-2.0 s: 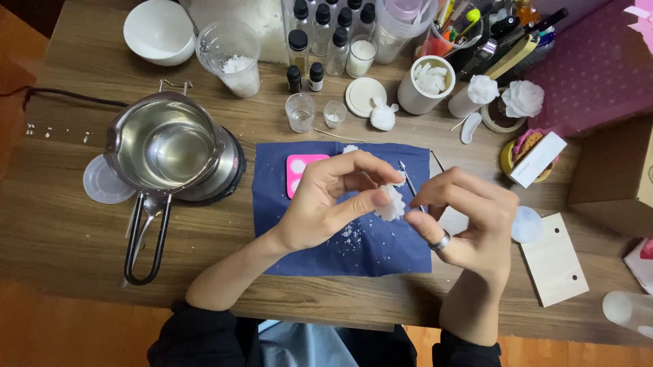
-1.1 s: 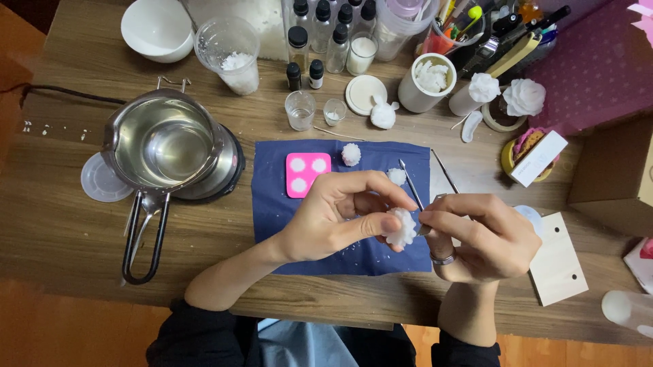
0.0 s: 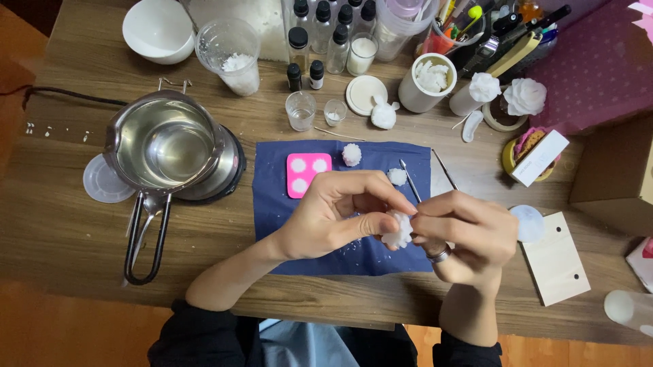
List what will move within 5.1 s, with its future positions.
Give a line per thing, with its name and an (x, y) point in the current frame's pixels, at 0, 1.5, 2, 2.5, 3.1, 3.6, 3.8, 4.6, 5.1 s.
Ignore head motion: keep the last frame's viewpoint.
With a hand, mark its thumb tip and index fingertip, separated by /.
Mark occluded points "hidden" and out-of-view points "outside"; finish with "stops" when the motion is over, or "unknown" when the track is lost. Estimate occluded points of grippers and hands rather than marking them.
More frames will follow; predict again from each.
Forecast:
white wax flower: (398, 229) (402, 232) (400, 233) (396, 227) (398, 229) (398, 231) (398, 231) (398, 242) (389, 213)
left hand: (399, 225)/(413, 209) (401, 226)/(415, 216) (400, 230)/(415, 218) (397, 226)/(412, 210) (398, 225)/(406, 204) (401, 228)/(412, 210) (402, 228)/(412, 210) (403, 235)/(412, 225) (391, 208)/(400, 193)
right hand: (417, 222)/(408, 237) (449, 219)/(421, 220) (423, 217)/(412, 241) (418, 244)/(417, 243) (415, 219)/(414, 223) (431, 210)/(413, 235) (434, 215)/(411, 234) (399, 244)/(409, 256) (404, 242)/(411, 246)

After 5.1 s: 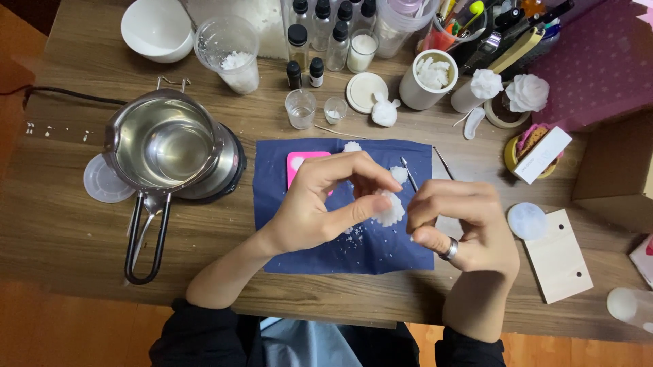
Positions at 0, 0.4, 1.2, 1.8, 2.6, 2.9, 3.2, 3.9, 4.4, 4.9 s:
white wax flower: (389, 208) (390, 202) (398, 216) (399, 216) (394, 206) (385, 198) (387, 204) (395, 227) (393, 227) (392, 232)
left hand: (391, 202)/(400, 188) (391, 199)/(398, 185) (397, 213)/(408, 198) (400, 214)/(413, 197) (394, 202)/(403, 185) (386, 198)/(397, 175) (385, 206)/(397, 182) (396, 221)/(412, 206) (397, 223)/(411, 205) (393, 225)/(407, 209)
right hand: (404, 237)/(412, 241) (424, 201)/(421, 207) (447, 202)/(419, 207) (438, 202)/(416, 224) (399, 229)/(403, 239) (416, 221)/(420, 222) (423, 197)/(419, 209) (435, 202)/(415, 228) (441, 215)/(414, 234) (397, 236)/(397, 250)

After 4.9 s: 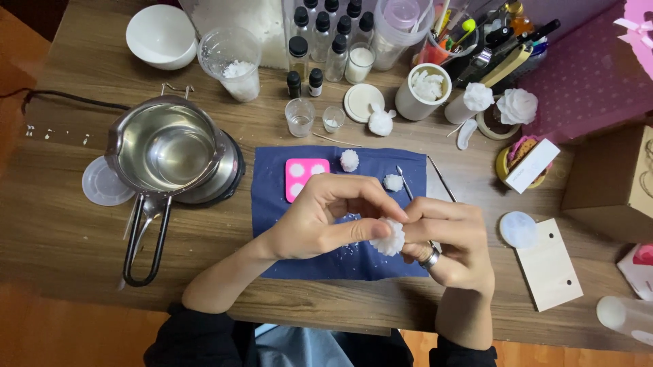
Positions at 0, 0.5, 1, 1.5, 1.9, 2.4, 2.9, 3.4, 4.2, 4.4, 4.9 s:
white wax flower: (389, 236) (391, 230) (392, 229) (390, 230) (389, 225) (380, 206) (388, 213) (398, 228) (400, 242) stops
left hand: (390, 230)/(404, 215) (391, 227)/(403, 207) (394, 228)/(406, 206) (395, 229)/(406, 209) (392, 224)/(402, 205) (382, 204)/(390, 185) (386, 216)/(403, 196) (398, 229)/(416, 212) (398, 240)/(415, 224) stops
right hand: (394, 241)/(393, 255) (415, 215)/(406, 239) (430, 213)/(403, 236) (431, 214)/(399, 235) (407, 216)/(394, 236) (403, 233)/(407, 239) (445, 215)/(425, 219) (418, 224)/(414, 232) (419, 241)/(418, 239) (420, 243)/(419, 243) (420, 242)/(418, 244)

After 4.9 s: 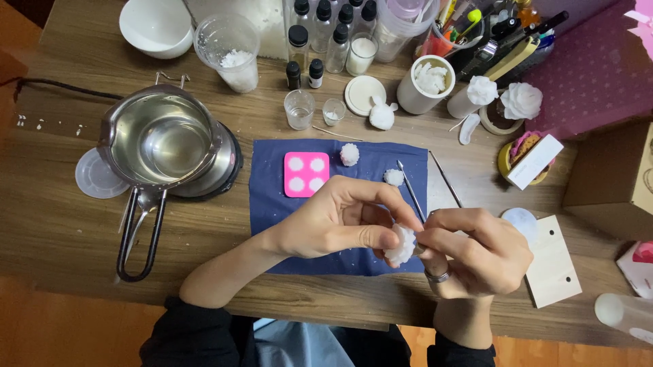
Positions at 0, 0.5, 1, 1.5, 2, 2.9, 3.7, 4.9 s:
white wax flower: (401, 244) (401, 245) (399, 244) (389, 221) (394, 229) (396, 240) (390, 228) (395, 204)
left hand: (401, 243)/(418, 226) (400, 242)/(419, 226) (400, 240)/(416, 222) (389, 222)/(402, 201) (396, 230)/(410, 211) (397, 240)/(411, 223) (391, 231)/(403, 204) (394, 235)/(399, 187)
right hand: (421, 240)/(419, 242) (418, 243)/(418, 245) (415, 240)/(412, 249) (414, 246)/(418, 242) (415, 223)/(415, 231) (429, 220)/(415, 243) (429, 250)/(421, 243) (443, 205)/(439, 204)

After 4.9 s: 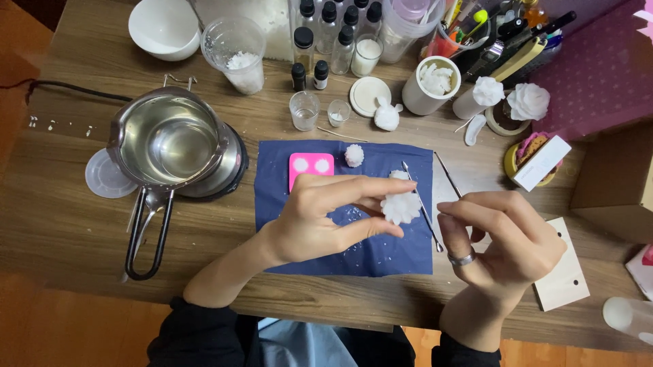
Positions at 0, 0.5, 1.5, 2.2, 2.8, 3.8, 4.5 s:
white wax flower: (401, 205) (397, 206) (361, 143) (357, 152) (356, 150) hidden hidden
white wax flower: (399, 175) (399, 175) (399, 175) (399, 175) (399, 175) (399, 175) (417, 184)
left hand: (400, 235)/(406, 188) (406, 229)/(405, 194) (361, 153)/(366, 137) (360, 176)/(371, 133) (361, 158)/(364, 144) (389, 175)/(396, 148) (423, 205)/(426, 169)
right hand: (449, 206)/(446, 205) (448, 214)/(445, 220) (454, 209)/(448, 208) (473, 204)/(450, 212) (484, 212)/(456, 210) (500, 204)/(481, 210) (487, 203)/(465, 197)

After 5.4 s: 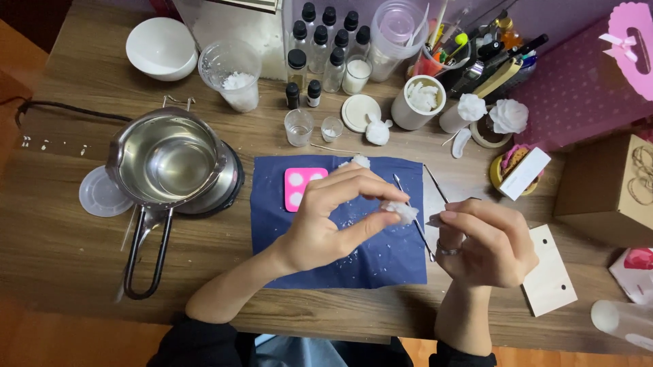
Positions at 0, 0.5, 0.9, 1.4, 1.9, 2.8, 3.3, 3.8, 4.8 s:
white wax flower: (400, 212) (399, 228) (403, 242) (403, 245) (405, 248) (409, 260) (398, 260) (396, 259) (407, 259)
metal craft blade: (439, 219) (459, 228) (460, 236) (458, 236) (458, 239) (452, 245) (442, 239) (435, 234) (430, 241)
left hand: (401, 218)/(403, 200) (404, 240)/(400, 224) (408, 256)/(402, 236) (407, 261)/(394, 243) (410, 263)/(398, 245) (412, 272)/(417, 259) (398, 272)/(405, 261) (394, 268)/(401, 261) (408, 268)/(412, 257)
right hand: (451, 222)/(451, 212) (452, 247)/(453, 238) (441, 260)/(450, 246) (437, 267)/(452, 244) (438, 266)/(451, 247) (433, 274)/(444, 253) (434, 275)/(428, 254) (438, 258)/(424, 248) (430, 252)/(432, 250)

